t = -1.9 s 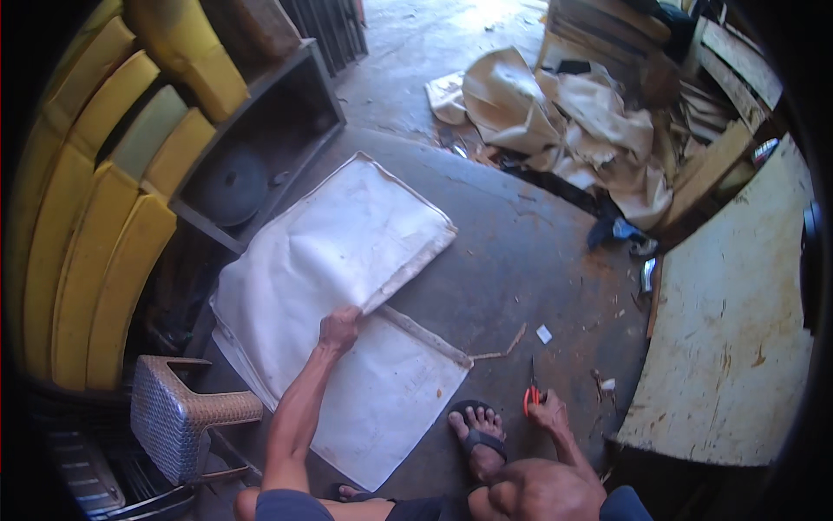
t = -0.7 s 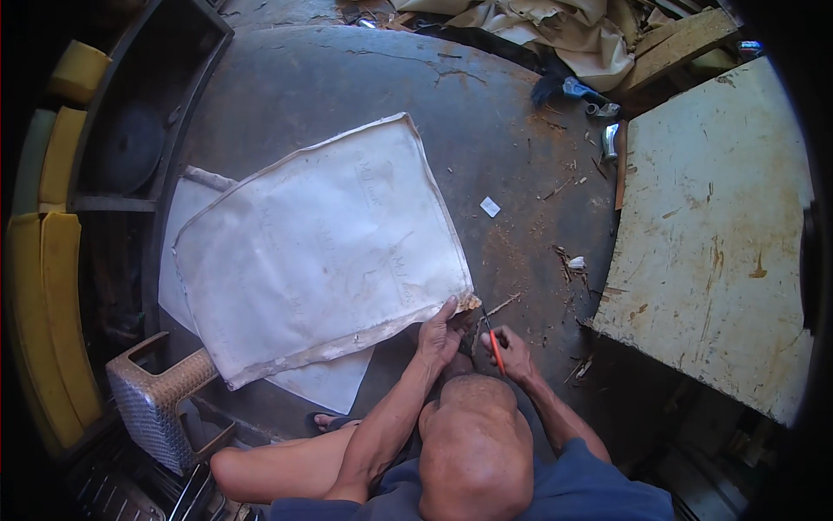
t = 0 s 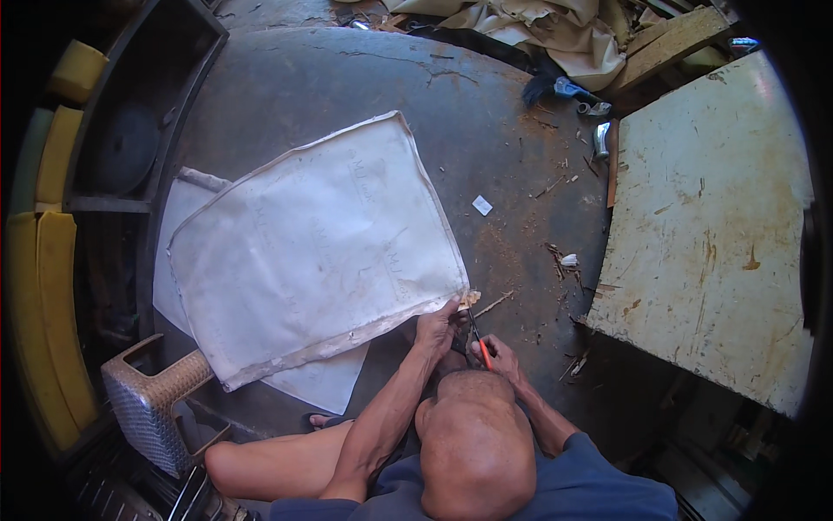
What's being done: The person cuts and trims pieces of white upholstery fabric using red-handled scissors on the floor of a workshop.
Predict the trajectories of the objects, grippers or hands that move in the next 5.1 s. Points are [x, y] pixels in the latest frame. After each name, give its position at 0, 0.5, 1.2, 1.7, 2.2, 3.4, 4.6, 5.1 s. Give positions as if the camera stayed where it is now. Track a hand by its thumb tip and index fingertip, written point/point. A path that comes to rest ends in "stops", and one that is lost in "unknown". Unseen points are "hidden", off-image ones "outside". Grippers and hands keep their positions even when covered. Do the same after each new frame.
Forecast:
red-handled scissors: [480, 341] [480, 337] [476, 324] [473, 322] [467, 303] [465, 273] [452, 230] [445, 217]
left hand: [458, 297]/[458, 295] [459, 301]/[459, 298] [455, 305]/[460, 304] [455, 312]/[461, 313] [456, 319]/[460, 319] [459, 330]/[461, 327] [452, 343]/[450, 353] [452, 350]/[451, 357]
right hand: [472, 344]/[476, 348] [471, 335]/[473, 344] [466, 325]/[472, 330] [463, 317]/[471, 326] [455, 297]/[463, 309] [450, 265]/[465, 281] [439, 225]/[453, 243] [436, 213]/[450, 230]

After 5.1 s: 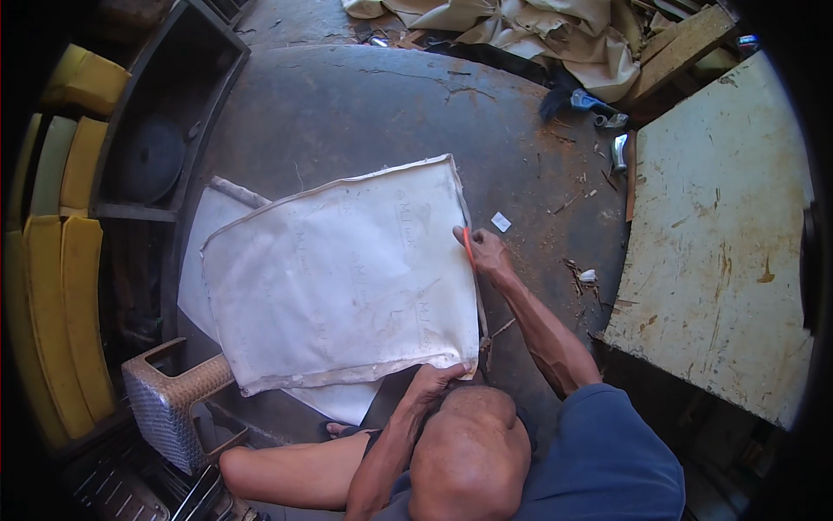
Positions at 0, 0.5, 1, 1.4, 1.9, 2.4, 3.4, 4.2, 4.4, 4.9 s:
white upholstery fabric panel: [345, 280] [344, 282] [345, 284] [345, 285] [346, 286] [351, 287] [309, 300] [230, 203] [152, 195] [289, 230]
red-handled scissors: [466, 234] [466, 222] [465, 208] [462, 195] [465, 189] [479, 186] [520, 180] stops
left hand: [468, 365]/[468, 373] [467, 369]/[466, 370] [470, 371]/[469, 368] [469, 377]/[469, 373] [468, 379]/[466, 376] [471, 380]/[469, 376] [340, 428]/[331, 369] [88, 216]/[104, 173] [91, 329]/[100, 283] [161, 302]/[161, 297]
right hand: [456, 231]/[470, 248] [455, 218]/[470, 239] [454, 200]/[467, 225] [451, 188]/[465, 213] [453, 179]/[469, 204] [469, 171]/[479, 195] [502, 93]/[503, 104] [361, 60]/[369, 67] outside/[487, 0] [431, 318]/[428, 309]

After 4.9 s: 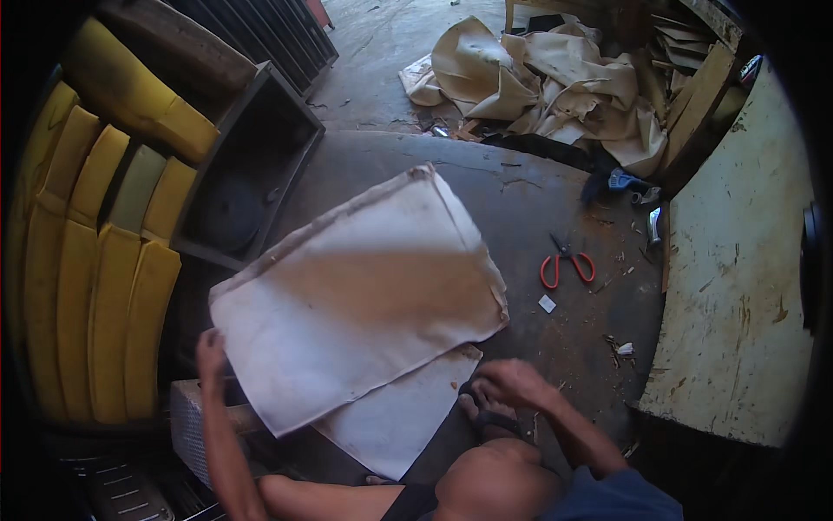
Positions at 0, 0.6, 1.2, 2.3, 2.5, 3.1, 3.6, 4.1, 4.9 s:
white upholstery fabric panel: [362, 297] [388, 302] [401, 320] [402, 321] [404, 320] [407, 323] stops
red-handled scissors: [566, 262] [566, 262] [566, 262] [535, 357] [536, 370] [519, 401] [519, 407] [523, 403] [519, 398]
left hand: [232, 335]/[231, 331] [471, 359]/[468, 358] [518, 376]/[533, 391] [518, 373]/[524, 378] [525, 375]/[527, 377] [526, 379]/[530, 384] [523, 380]/[526, 387] [526, 383]/[527, 393] [524, 390]/[528, 404]
right hand: [484, 385]/[482, 377] [525, 299]/[536, 286] [564, 279]/[584, 260] [532, 369]/[542, 373] [535, 382]/[545, 380] [528, 406]/[537, 413] [524, 409]/[526, 419] [528, 402]/[525, 411] [530, 391]/[527, 402]

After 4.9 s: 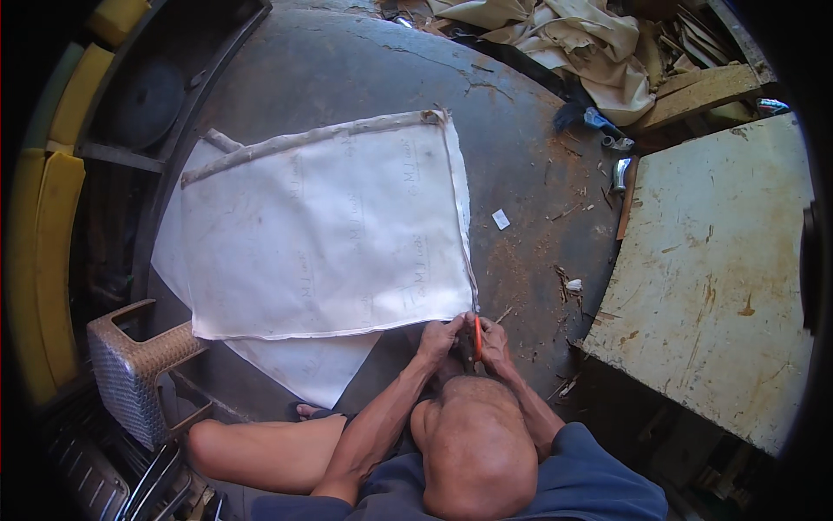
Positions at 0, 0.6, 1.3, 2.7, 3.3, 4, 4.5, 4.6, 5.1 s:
red-handled scissors: [478, 328] [479, 313] [479, 296] [475, 268] [474, 269] [478, 272] [477, 272] [479, 272] [480, 284]
white fabric edge strip: hidden hidden hidden [470, 232] [470, 232] [468, 239] [474, 241] [475, 241] [478, 250]
left hand: [462, 312]/[465, 328] [464, 321]/[465, 330] [464, 329]/[461, 344] [460, 336]/[457, 351] [456, 343]/[453, 357] [447, 346]/[448, 355] stops
right hand: [469, 313]/[463, 324] [468, 299]/[468, 318] [470, 282]/[466, 298] [465, 257]/[464, 278] [463, 259]/[467, 277] [471, 258]/[463, 282] [472, 257]/[466, 281] [471, 254]/[467, 278] [474, 270]/[464, 289]

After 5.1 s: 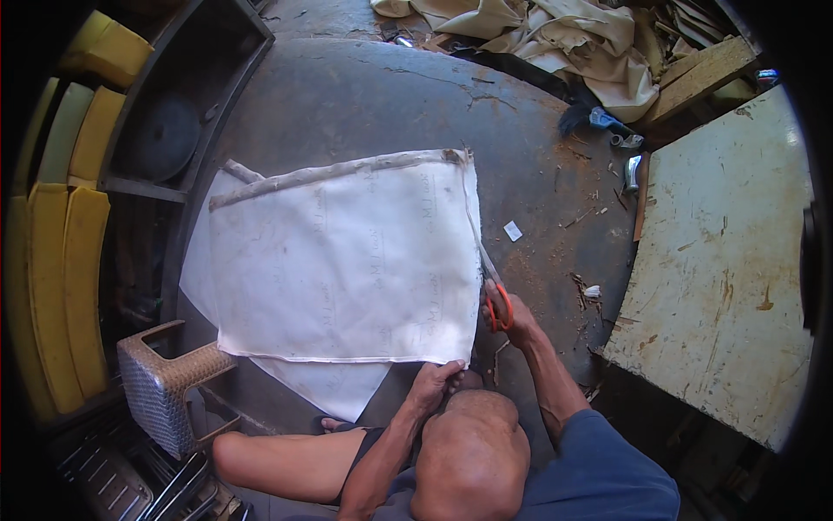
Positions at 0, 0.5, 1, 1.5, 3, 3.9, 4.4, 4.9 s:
red-handled scissors: [497, 297] [488, 308] [484, 295] [486, 290] [487, 264] [483, 238] [469, 254] [472, 254]
white fabric edge strip: [489, 264] [497, 272] [497, 272] [497, 272] [497, 272] [497, 272] [481, 225] [484, 220]
left hand: [460, 360]/[463, 370] [463, 359]/[464, 369] [463, 360]/[464, 368] [464, 360]/[465, 370] [463, 361]/[463, 373] [461, 370]/[460, 381] [456, 191]/[442, 192] [444, 170]/[472, 169]
right hand: [490, 283]/[482, 303] [480, 290]/[478, 316] [478, 279]/[470, 305] [478, 273]/[480, 304] [476, 247]/[479, 278] [472, 228]/[480, 247] [458, 250]/[476, 249] [460, 254]/[480, 254]

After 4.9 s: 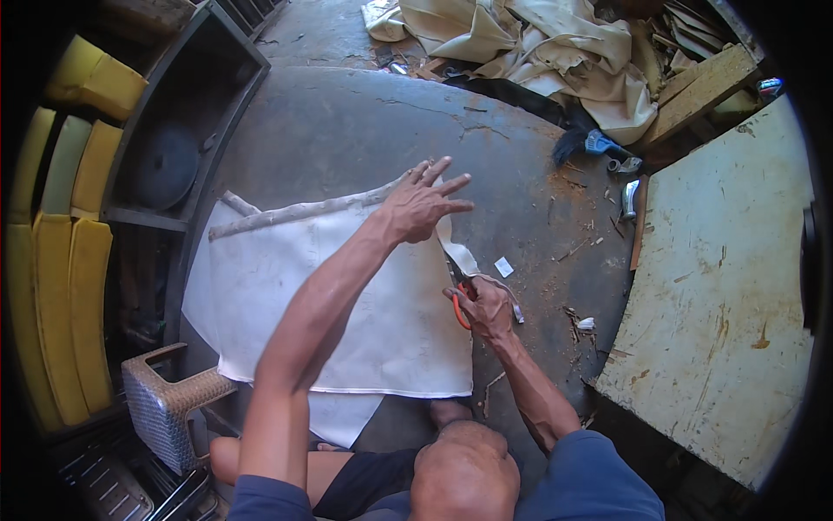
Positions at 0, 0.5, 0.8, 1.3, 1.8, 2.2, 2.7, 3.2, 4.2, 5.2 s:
white upholstery fabric panel: [351, 297] [354, 299] [353, 297] [357, 291] [353, 291] [349, 287] [350, 287] [348, 292] [361, 265] [374, 205]
red-handled scissors: [459, 292] [460, 281] [458, 279] [463, 274] [463, 258] [467, 260] [469, 253] [461, 247] [601, 189] [557, 235]
white fabric edge strip: [469, 262] [468, 244] [465, 245] [476, 241] [474, 230] [472, 233] [483, 229] [480, 223] [524, 124] [531, 134]
left hand: [430, 209]/[459, 207] [436, 208]/[441, 211] [422, 194]/[428, 196] [419, 185]/[431, 186] [437, 179]/[441, 181] [425, 188]/[425, 166] [425, 191]/[422, 186] [430, 209]/[432, 200] [390, 100]/[386, 90] [255, 211]/[252, 207]
right hand: [447, 293]/[469, 292] [446, 279]/[467, 282] [447, 277]/[464, 279] [449, 274]/[470, 277] [449, 262]/[471, 258] [452, 265]/[472, 261] [454, 261]/[474, 255] [449, 260]/[467, 251] [595, 175]/[592, 187] [530, 221]/[535, 220]

